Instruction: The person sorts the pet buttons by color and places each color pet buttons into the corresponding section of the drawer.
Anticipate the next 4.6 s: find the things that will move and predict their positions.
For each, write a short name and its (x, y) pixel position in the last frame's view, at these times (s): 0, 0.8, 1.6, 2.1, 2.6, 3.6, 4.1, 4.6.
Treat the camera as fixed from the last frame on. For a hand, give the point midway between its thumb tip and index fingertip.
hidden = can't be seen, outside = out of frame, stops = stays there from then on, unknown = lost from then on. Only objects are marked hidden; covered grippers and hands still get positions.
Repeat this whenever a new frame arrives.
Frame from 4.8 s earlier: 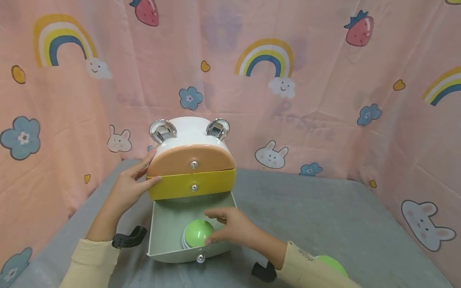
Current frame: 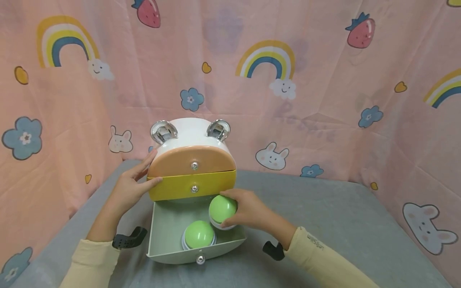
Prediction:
pale green drawer with silver knob: (196, 233) (196, 233) (196, 233) (196, 233) (196, 233) (196, 228) (196, 220) (194, 213)
right hand: (227, 208) (223, 211) (217, 246) (213, 270) (208, 266) (203, 249) (202, 236) (200, 223)

